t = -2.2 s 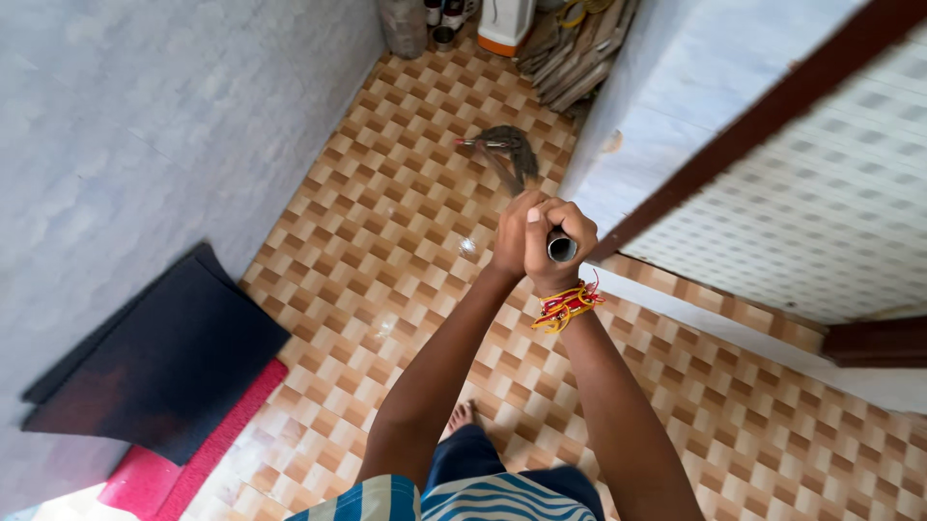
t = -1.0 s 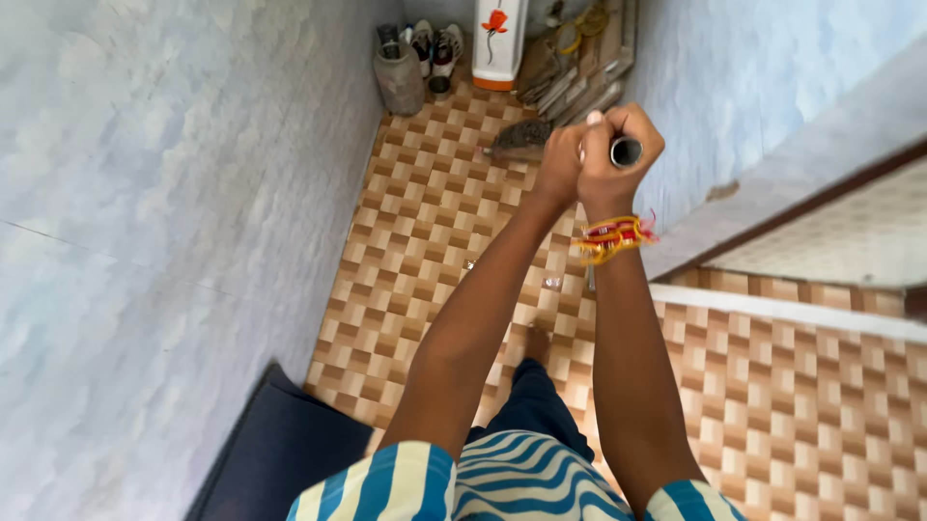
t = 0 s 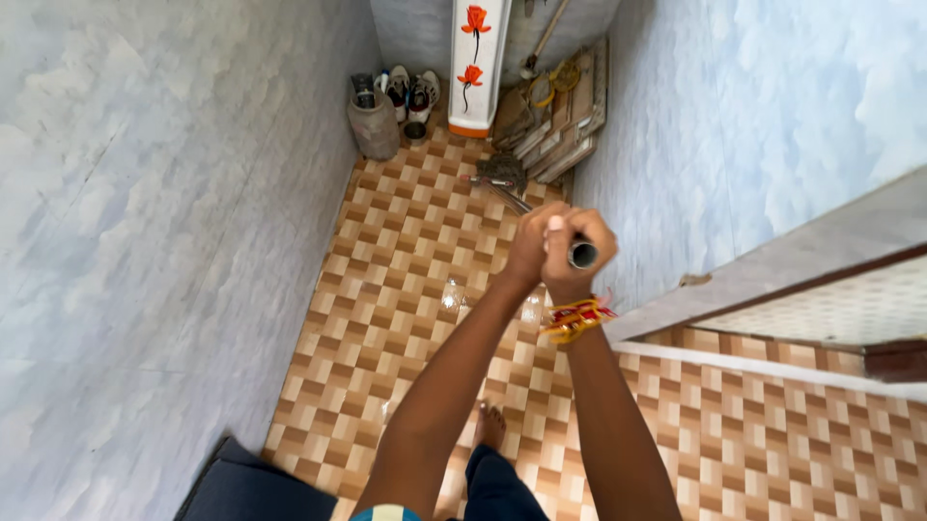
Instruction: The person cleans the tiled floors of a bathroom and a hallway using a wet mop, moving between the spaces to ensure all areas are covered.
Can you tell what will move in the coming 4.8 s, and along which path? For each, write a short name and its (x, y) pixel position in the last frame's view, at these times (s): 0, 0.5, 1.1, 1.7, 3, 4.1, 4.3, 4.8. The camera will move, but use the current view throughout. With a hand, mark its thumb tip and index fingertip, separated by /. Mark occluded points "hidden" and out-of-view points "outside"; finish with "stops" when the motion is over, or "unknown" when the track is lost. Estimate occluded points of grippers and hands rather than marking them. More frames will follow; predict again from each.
mop with metal handle: (504, 182) (459, 241) (291, 372) (350, 215) (447, 219) (414, 294) (427, 249) (448, 216)
left hand: (573, 224)/(562, 227) (538, 266)/(539, 250) (430, 343)/(417, 319) (419, 236)/(411, 232) (549, 243)/(537, 246) (528, 274)/(507, 270) (533, 249)/(522, 247) (503, 233)/(505, 237)
right hand: (555, 217)/(562, 238) (498, 259)/(515, 278) (356, 394)/(382, 394) (373, 241)/(391, 253) (521, 224)/(532, 252) (480, 253)/(506, 277) (488, 231)/(511, 255) (465, 241)/(480, 264)

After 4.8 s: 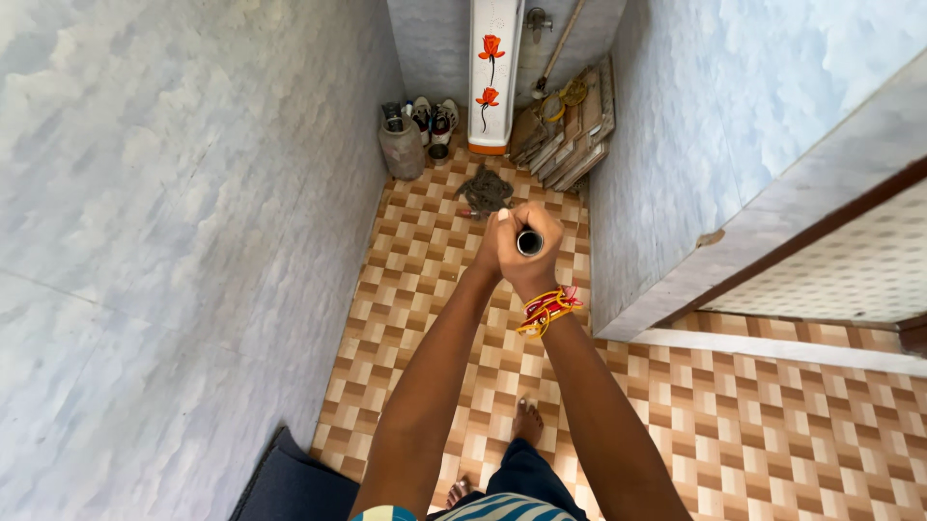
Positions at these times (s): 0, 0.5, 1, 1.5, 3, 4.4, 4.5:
mop with metal handle: (487, 200) (469, 279) (491, 190) (489, 191) (491, 159) (482, 150) (490, 131)
left hand: (533, 218)/(534, 223) (580, 256)/(572, 243) (565, 218)/(557, 217) (559, 220)/(553, 206) (542, 227)/(534, 227) (568, 193)/(557, 195) (555, 183)/(548, 179)
right hand: (505, 211)/(519, 230) (545, 216)/(557, 246) (534, 191)/(547, 212) (538, 197)/(545, 213) (515, 228)/(523, 238) (552, 170)/(557, 180) (531, 165)/(535, 167)

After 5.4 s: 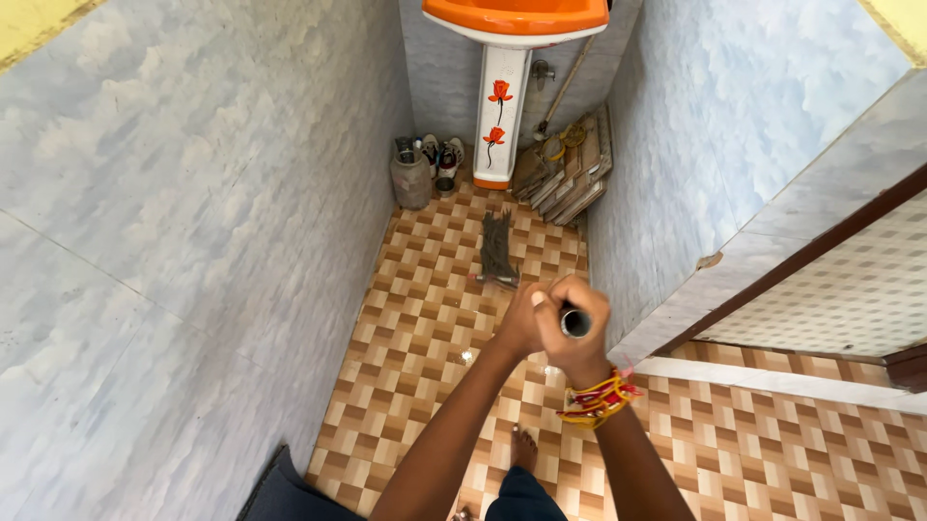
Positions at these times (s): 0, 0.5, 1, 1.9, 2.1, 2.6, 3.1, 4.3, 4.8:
mop with metal handle: (498, 266) (499, 242) (512, 156) (510, 297) (508, 299) (507, 235) (509, 197) (456, 271) (462, 239)
left hand: (572, 312)/(560, 306) (597, 294)/(572, 296) (558, 190)/(555, 194) (612, 287)/(601, 275) (635, 294)/(619, 290) (623, 247)/(606, 256) (521, 242)/(525, 249) (546, 257)/(540, 243) (502, 295)/(498, 296)
right hand: (543, 297)/(554, 309) (573, 275)/(586, 292) (542, 174)/(547, 184) (581, 271)/(590, 287) (615, 270)/(623, 298) (613, 234)/(619, 250) (494, 240)/(507, 248) (508, 247)/(528, 258) (480, 301)/(491, 312)

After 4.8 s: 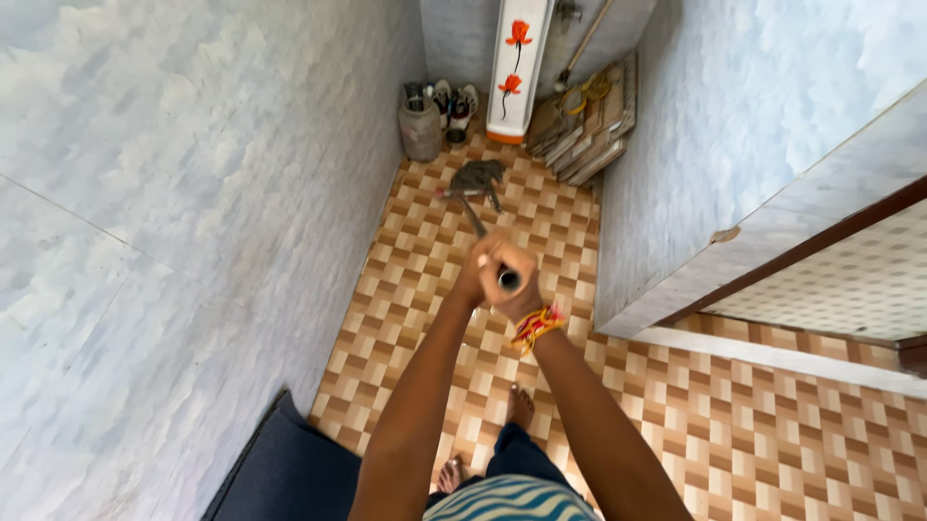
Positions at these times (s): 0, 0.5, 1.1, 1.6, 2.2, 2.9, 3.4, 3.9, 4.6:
mop with metal handle: (469, 192) (481, 240) (509, 138) (515, 128) (478, 237) (506, 139) (521, 124) (500, 235) (516, 159)
left hand: (508, 253)/(505, 255) (570, 266)/(563, 259) (571, 207)/(566, 208) (527, 197)/(535, 193) (576, 243)/(565, 248) (560, 197)/(557, 197) (547, 174)/(545, 174) (601, 226)/(588, 217) (603, 211)/(599, 200)
right hand: (484, 259)/(494, 271) (533, 246)/(548, 264) (546, 194)/(556, 211) (515, 191)/(524, 202) (536, 218)/(550, 245) (537, 174)/(545, 184) (526, 152)/(535, 164) (546, 197)/(564, 213) (580, 193)/(588, 204)

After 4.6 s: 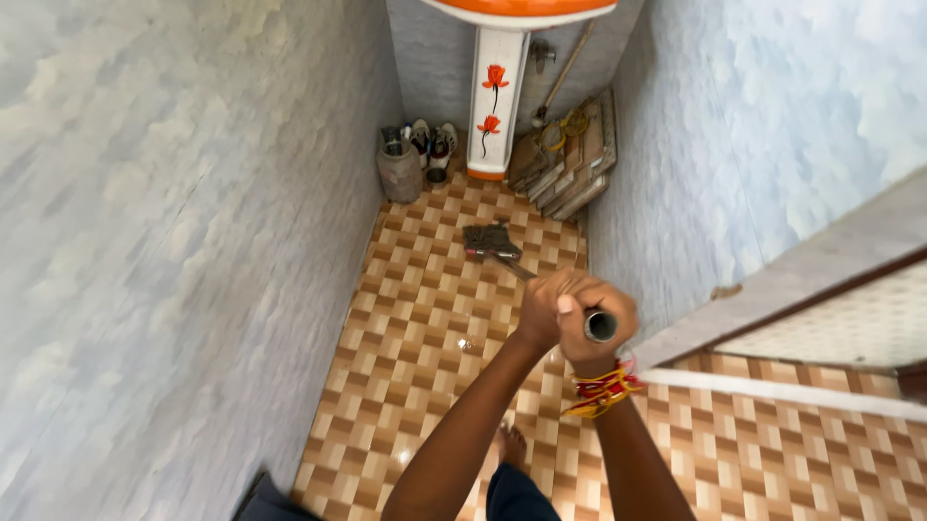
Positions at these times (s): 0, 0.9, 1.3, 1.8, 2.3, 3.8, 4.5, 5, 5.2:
mop with metal handle: (494, 250) (485, 268) (476, 298) (500, 185) (505, 199) (501, 168) (487, 289) (475, 339) (488, 312)
left hand: (590, 296)/(585, 285) (533, 311)/(523, 300) (546, 322)/(535, 321) (549, 226)/(541, 230) (538, 233)/(534, 240) (524, 194)/(526, 202) (568, 303)/(557, 279) (581, 340)/(562, 341) (595, 301)/(574, 303)
right hand: (566, 296)/(575, 307) (481, 326)/(500, 334) (499, 330)/(520, 350) (527, 216)/(537, 228) (515, 229)/(527, 243) (500, 179)/(513, 186) (517, 283)/(539, 301) (547, 352)/(566, 375) (570, 294)/(587, 314)

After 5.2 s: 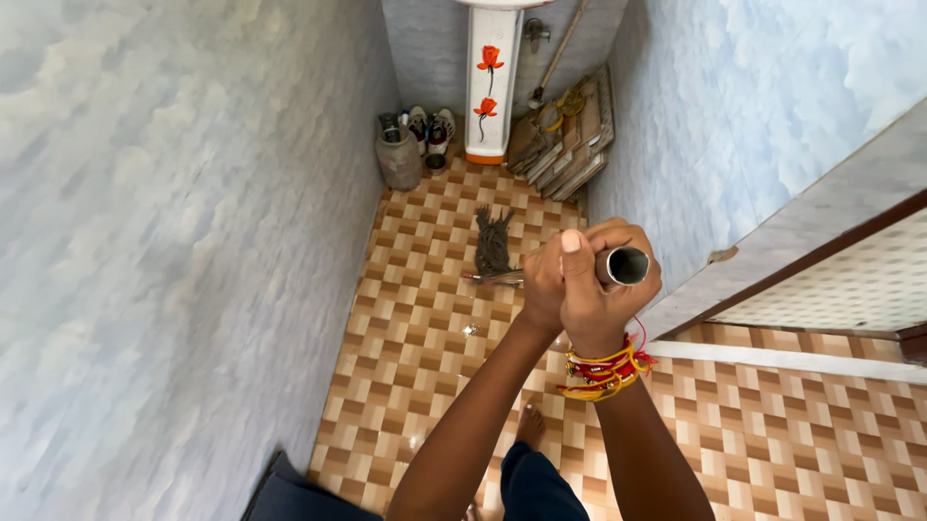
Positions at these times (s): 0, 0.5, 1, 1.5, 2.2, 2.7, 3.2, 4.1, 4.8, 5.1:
mop with metal handle: (494, 260) (519, 149) (514, 192) (489, 315) (514, 150) (508, 158) (475, 272) (511, 130) (492, 179) (468, 265)
left hand: (598, 249)/(577, 252) (576, 174)/(566, 172) (553, 236)/(546, 231) (592, 293)/(584, 282) (574, 218)/(566, 218) (564, 207)/(563, 208) (552, 271)/(540, 282) (570, 184)/(566, 185) (538, 216)/(534, 223) (569, 242)/(557, 230)
right hand: (573, 233)/(590, 252) (555, 152)/(570, 164) (527, 221)/(544, 234) (551, 294)/(571, 308) (556, 202)/(558, 226) (547, 186)/(549, 209) (504, 253)/(520, 286) (552, 165)/(558, 186) (520, 204)/(520, 220) (535, 206)/(547, 242)

